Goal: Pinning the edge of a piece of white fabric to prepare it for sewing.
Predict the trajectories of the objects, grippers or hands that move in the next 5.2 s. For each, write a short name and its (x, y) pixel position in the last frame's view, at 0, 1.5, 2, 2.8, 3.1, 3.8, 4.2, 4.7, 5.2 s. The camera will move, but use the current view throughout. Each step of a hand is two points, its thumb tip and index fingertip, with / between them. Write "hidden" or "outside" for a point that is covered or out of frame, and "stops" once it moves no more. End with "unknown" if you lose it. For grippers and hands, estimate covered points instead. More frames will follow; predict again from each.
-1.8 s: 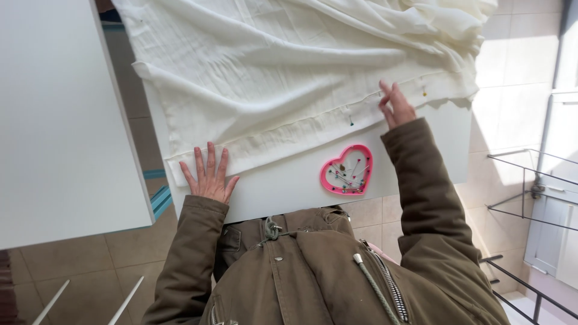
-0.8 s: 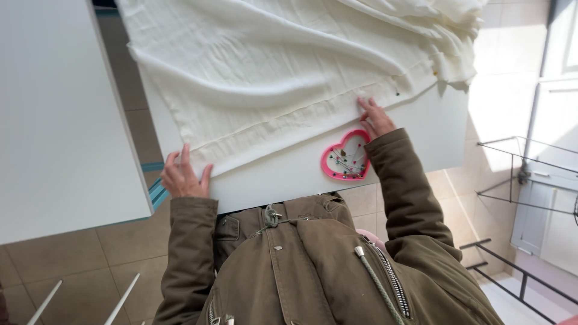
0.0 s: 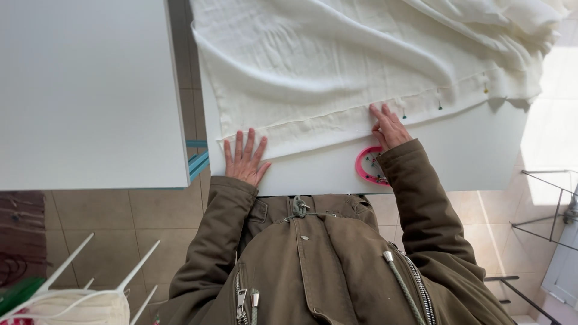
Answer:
white fabric: (352, 68) (347, 67) (348, 65) (350, 66) (355, 69) (356, 70) (353, 71) (355, 74) (362, 75)
left hand: (271, 165)/(265, 138) (232, 132)/(237, 125) (229, 133)/(229, 125) (242, 136)/(232, 135) (244, 135)/(236, 137) (241, 135)/(233, 137) (235, 137)/(231, 135) (235, 136)/(229, 131) (239, 135)/(233, 139)
right hand: (375, 132)/(370, 112) (243, 135)/(249, 129) (244, 134)/(246, 130) (267, 143)/(271, 138) (308, 141)/(306, 137) (293, 149)/(291, 147) (288, 154)/(285, 150) (341, 132)/(340, 131) (423, 117)/(427, 99)

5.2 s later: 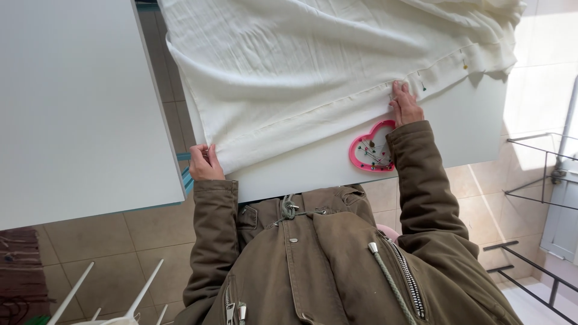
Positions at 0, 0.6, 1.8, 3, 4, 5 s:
white fabric: (321, 68) (312, 68) (262, 64) stops
pin with a small grey head: hidden (231, 168) (209, 157) (217, 162) hidden hidden
pin with a dark green head: hidden hidden hidden hidden (360, 143) (324, 152)
left hand: (211, 144)/(206, 149) (211, 146)/(208, 144) (203, 143)/(202, 140) (198, 153)/(188, 141) (239, 172)/(228, 143) (238, 172)/(241, 154)
right hand: (393, 101)/(394, 83) (236, 162)/(227, 157) (212, 158)/(217, 158) (337, 112)/(355, 86) (359, 148)/(364, 143) (333, 152)/(334, 149)

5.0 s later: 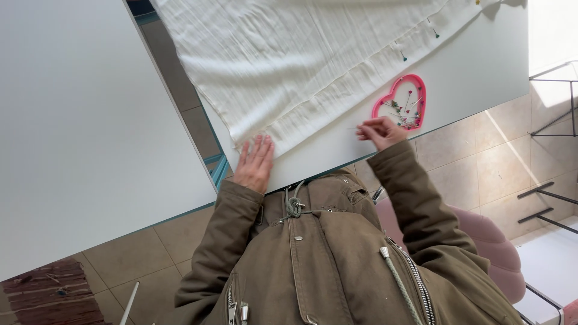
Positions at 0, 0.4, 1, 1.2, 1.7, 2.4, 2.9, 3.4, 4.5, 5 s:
pin with a dark green head: (356, 128) (339, 133) (281, 143) (280, 143) (276, 137) (276, 137) (277, 137) (277, 137) hidden hidden
pin with a red head: hidden hidden hidden hidden hidden hidden hidden (402, 106) (311, 116) (319, 130)
left hand: (269, 162)/(270, 142) (279, 163)/(274, 133) (275, 162)/(269, 134) (276, 161)/(269, 134) (276, 162)/(268, 133) (275, 159)/(270, 130) (280, 162)/(276, 131) (278, 182)/(271, 154) (309, 154)/(300, 122) (307, 154)/(299, 121)
right hand: (365, 127)/(365, 123) (338, 135)/(343, 133) (281, 145)/(287, 141) (281, 147)/(286, 142) (277, 141)/(280, 137) (275, 140)/(285, 132) (379, 109)/(385, 106) (394, 110)/(398, 107) (306, 119)/(311, 116) (314, 133)/(318, 129)

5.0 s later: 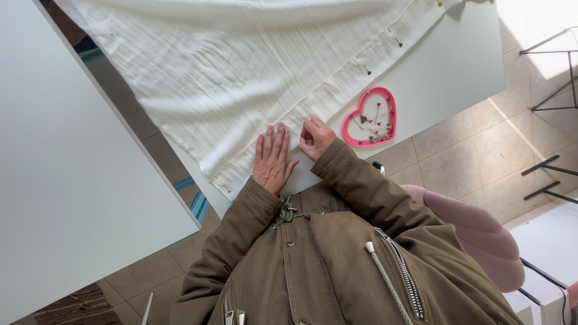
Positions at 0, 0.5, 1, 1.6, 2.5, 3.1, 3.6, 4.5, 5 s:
pin with a pink head: hidden hidden hidden hidden hidden hidden hidden (356, 108) (322, 116)
left hand: (298, 161)/(285, 129) (299, 160)/(284, 130) (298, 160)/(285, 131) (297, 160)/(284, 131) (298, 159)/(287, 134) (288, 165)/(278, 137) (276, 189)/(266, 160) (318, 125)/(317, 95) (303, 179)/(293, 145)
right hand: (302, 138)/(305, 135) (297, 141)/(300, 137) (298, 142)/(302, 138) (299, 142)/(301, 138) (292, 139)/(296, 136) (356, 70)/(367, 31) (382, 85)/(389, 58) (366, 120)/(364, 114) (332, 117)/(331, 114)

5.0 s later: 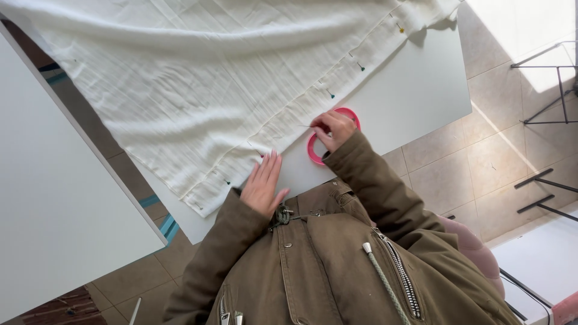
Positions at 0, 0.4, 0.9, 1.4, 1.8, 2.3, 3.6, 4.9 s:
pin with a pink head: (307, 126) (289, 105) (288, 101) (290, 111) (283, 110) (283, 108) (312, 115) (312, 115)
left hand: (289, 189)/(277, 156) (284, 176)/(272, 141) (276, 152)/(279, 126) (272, 137)/(277, 110) (272, 136)/(277, 110) (271, 136)/(274, 112) (298, 177)/(292, 143) (314, 151)/(301, 119)
right hand: (315, 127)/(314, 124) (300, 101)/(300, 98) (296, 107)/(297, 104) (293, 124)/(295, 118) (289, 119)/(291, 116) (286, 119)/(289, 115) (332, 121)/(339, 117) (334, 81)/(335, 78)

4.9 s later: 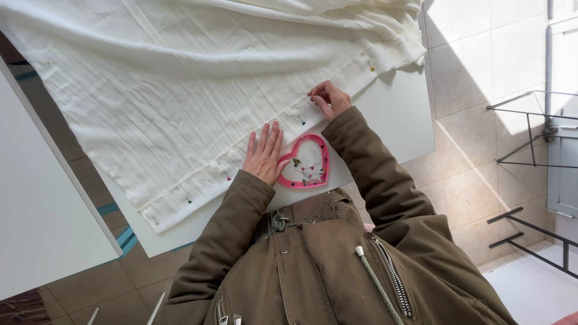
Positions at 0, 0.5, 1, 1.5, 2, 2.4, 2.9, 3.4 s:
white fabric: (203, 97) (203, 97) (203, 97) (203, 97) (203, 97) (203, 97) (203, 97) (224, 73)
pin with a teal head: (309, 96) (291, 115) (286, 127) (282, 128) (282, 125) (281, 122) (294, 116) (294, 116)
left hand: (290, 162)/(280, 129) (289, 155)/(275, 123) (288, 152)/(277, 124) (286, 153)/(278, 127) (287, 152)/(279, 126) (288, 155)/(279, 125) (207, 174)/(173, 162) (205, 174)/(171, 167)
right hand: (314, 97)/(316, 94) (296, 119)/(297, 115) (289, 131)/(292, 129) (288, 134)/(290, 131) (285, 131)/(289, 128) (284, 130)/(288, 126) (339, 87)/(345, 54) (340, 75)/(351, 42)

